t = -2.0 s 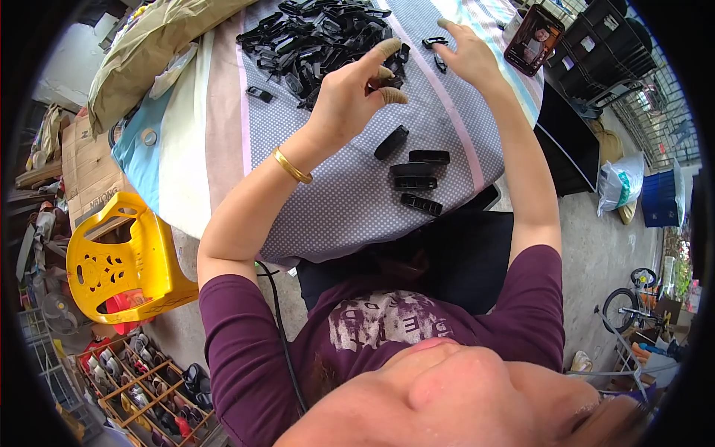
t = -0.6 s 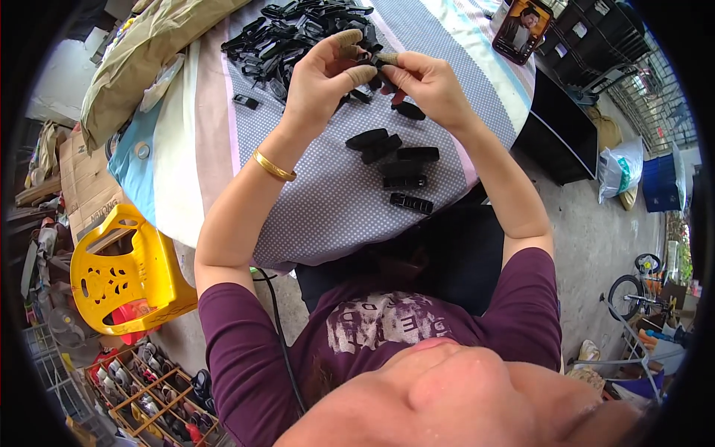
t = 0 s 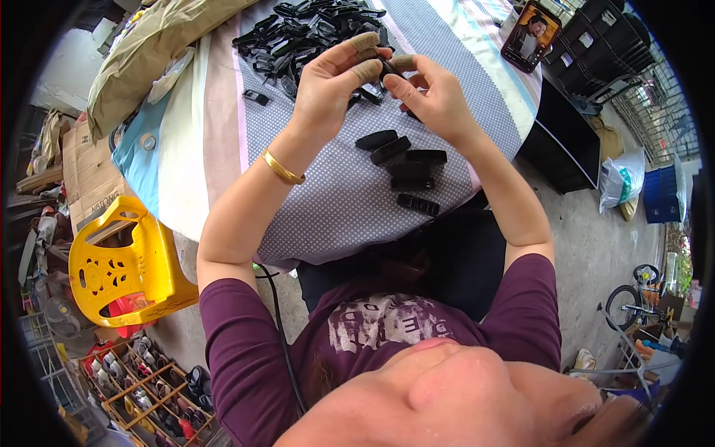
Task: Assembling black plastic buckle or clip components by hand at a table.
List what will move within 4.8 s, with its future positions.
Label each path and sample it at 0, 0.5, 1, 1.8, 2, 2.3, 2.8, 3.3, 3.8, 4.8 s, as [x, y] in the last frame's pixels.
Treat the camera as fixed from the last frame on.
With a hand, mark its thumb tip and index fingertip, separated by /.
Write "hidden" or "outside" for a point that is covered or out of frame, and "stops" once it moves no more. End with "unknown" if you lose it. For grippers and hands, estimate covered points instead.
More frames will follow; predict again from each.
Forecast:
black plastic clip: [385, 67] [380, 91] [371, 130] stops
black plastic clip: hidden hidden [363, 78] [363, 76] [366, 80] [367, 82] [371, 89] [375, 104] [357, 145] [356, 159]
left hand: [376, 66]/[374, 39] [379, 77]/[382, 50] [365, 87]/[368, 76] [352, 78]/[355, 63] [355, 84]/[357, 64] [355, 87]/[354, 65] [359, 85]/[361, 65] [368, 102]/[376, 82] [367, 140]/[363, 128] [347, 79]/[351, 69]
right hand: [388, 82]/[389, 78] [393, 102]/[401, 82] [378, 81]/[373, 76] [377, 81]/[376, 60] [377, 98]/[375, 76] [379, 101]/[378, 79] [375, 103]/[374, 78] [368, 117]/[375, 107] [371, 93]/[365, 73] [399, 77]/[403, 61]

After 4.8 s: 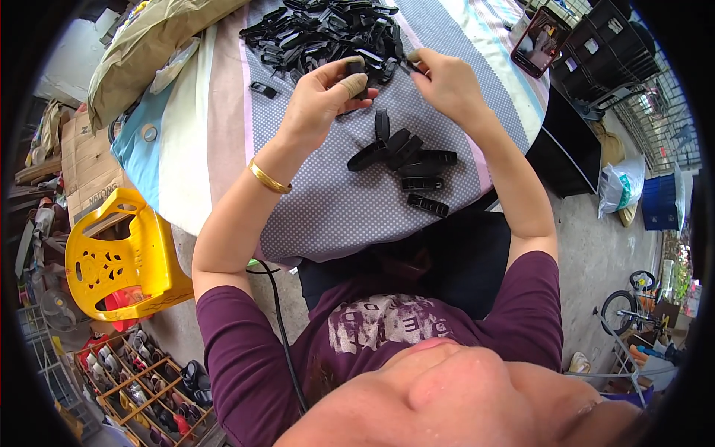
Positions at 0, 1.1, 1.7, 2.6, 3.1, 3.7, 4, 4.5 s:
black plastic clip: [356, 76] [369, 80] [343, 160] stops
black plastic clip: hidden hidden hidden [335, 82] [337, 58] [334, 60] [337, 63] [351, 72]
left hand: [359, 75]/[363, 65] [358, 77]/[369, 59] [354, 136]/[348, 124] [331, 93]/[331, 76] [335, 66]/[324, 37] [339, 69]/[339, 48] [344, 69]/[345, 51] [367, 89]/[359, 51]
right hand: [409, 75]/[414, 60] [365, 103]/[370, 86] [367, 85]/[363, 74] [362, 82]/[346, 73] [345, 75]/[337, 55] [330, 95]/[319, 74] [328, 96]/[328, 81] [414, 21]/[412, 11]

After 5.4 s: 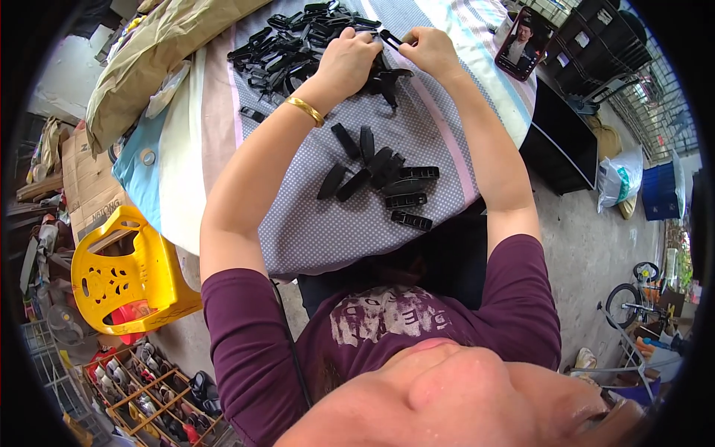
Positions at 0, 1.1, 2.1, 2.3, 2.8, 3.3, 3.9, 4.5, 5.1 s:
black plastic clip: [391, 40] [337, 48] [331, 67] [332, 68] [361, 145] [382, 163] stops
black plastic clip: hidden hidden hidden hidden [385, 75] [395, 59] [347, 46] [347, 51] [344, 59]
left hand: [370, 56]/[377, 51] [334, 63]/[329, 48] [333, 63]/[340, 48] [333, 62]/[339, 45] [395, 128]/[392, 117] [374, 85]/[368, 74] [346, 57]/[342, 39] [336, 45]/[344, 33] [334, 49]/[346, 40]
right hand: [401, 47]/[402, 41] [360, 45]/[355, 29] [335, 88]/[335, 76] [336, 89]/[336, 77] [394, 84]/[387, 68] [395, 70]/[396, 60] [356, 60]/[354, 44] [351, 59]/[358, 43] [341, 78]/[344, 68]

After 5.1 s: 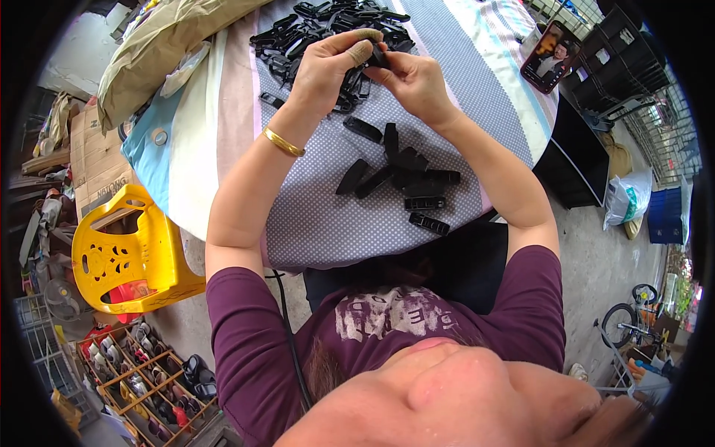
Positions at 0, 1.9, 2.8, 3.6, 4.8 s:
black plastic clip: [377, 55] [421, 139] stops
black plastic clip: hidden [403, 40] [383, 33] [368, 46] [399, 141]
left hand: [366, 44]/[378, 36] [388, 63]/[386, 56] [368, 51]/[366, 42] [369, 47]/[367, 32] [383, 96]/[390, 64]
right hand: [369, 74]/[372, 64] [410, 46]/[413, 37] [390, 43]/[392, 39] [377, 59]/[376, 43] [390, 62]/[388, 54]

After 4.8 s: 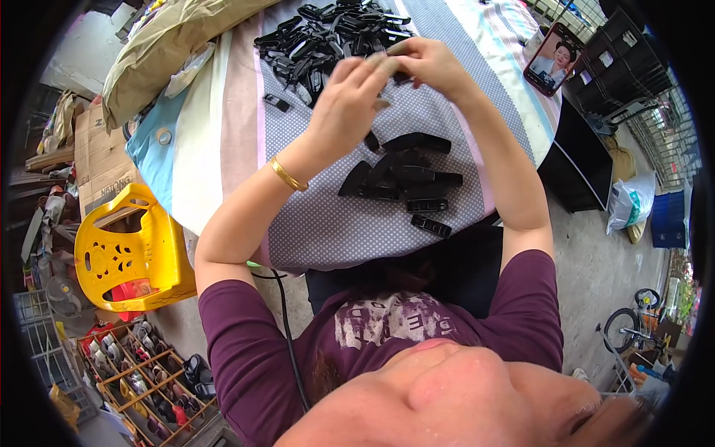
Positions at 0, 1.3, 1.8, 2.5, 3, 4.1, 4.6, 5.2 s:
black plastic clip: [400, 74] [346, 68] [351, 68] [347, 78] [344, 156] stops
black plastic clip: hidden hidden hidden hidden [405, 55] [386, 45] [367, 53] [363, 59]
left hand: [385, 97]/[393, 65] [343, 74]/[341, 63] [345, 73]/[341, 55] [348, 76]/[351, 59] [368, 85]/[362, 79] [340, 68]/[357, 50] [358, 63]/[361, 47] [361, 60]/[361, 43]
right hand: [393, 63]/[390, 56] [354, 82]/[349, 60] [362, 85]/[358, 61] [356, 108]/[352, 79] [418, 59]/[405, 48] [392, 56]/[381, 40] [372, 67]/[369, 49] [368, 72]/[370, 52]

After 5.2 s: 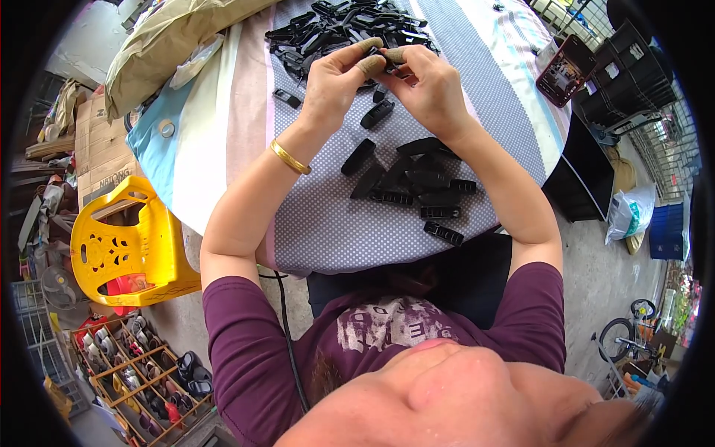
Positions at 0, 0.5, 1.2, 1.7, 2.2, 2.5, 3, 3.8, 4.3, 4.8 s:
black plastic clip: [381, 59] [381, 65] [385, 146] stops
black plastic clip: hidden hidden [415, 46] [397, 66] [396, 54] [380, 54] [395, 47] [390, 63] [386, 65] [384, 109]
left hand: [379, 60]/[380, 43] [369, 54]/[379, 42] [336, 65]/[321, 53] [331, 73]/[337, 58] [356, 52]/[357, 32] [372, 54]/[373, 36] [381, 62]/[371, 52] [380, 67]/[378, 42] [372, 54]/[377, 30] [394, 99]/[404, 74]
right hand: [385, 73]/[388, 52] [380, 90]/[377, 77] [397, 57]/[404, 40] [397, 59]/[391, 50] [398, 55]/[389, 46] [383, 65]/[378, 56] [396, 65]/[399, 32] [396, 55]/[384, 63] [373, 84]/[373, 81] [419, 64]/[410, 49]

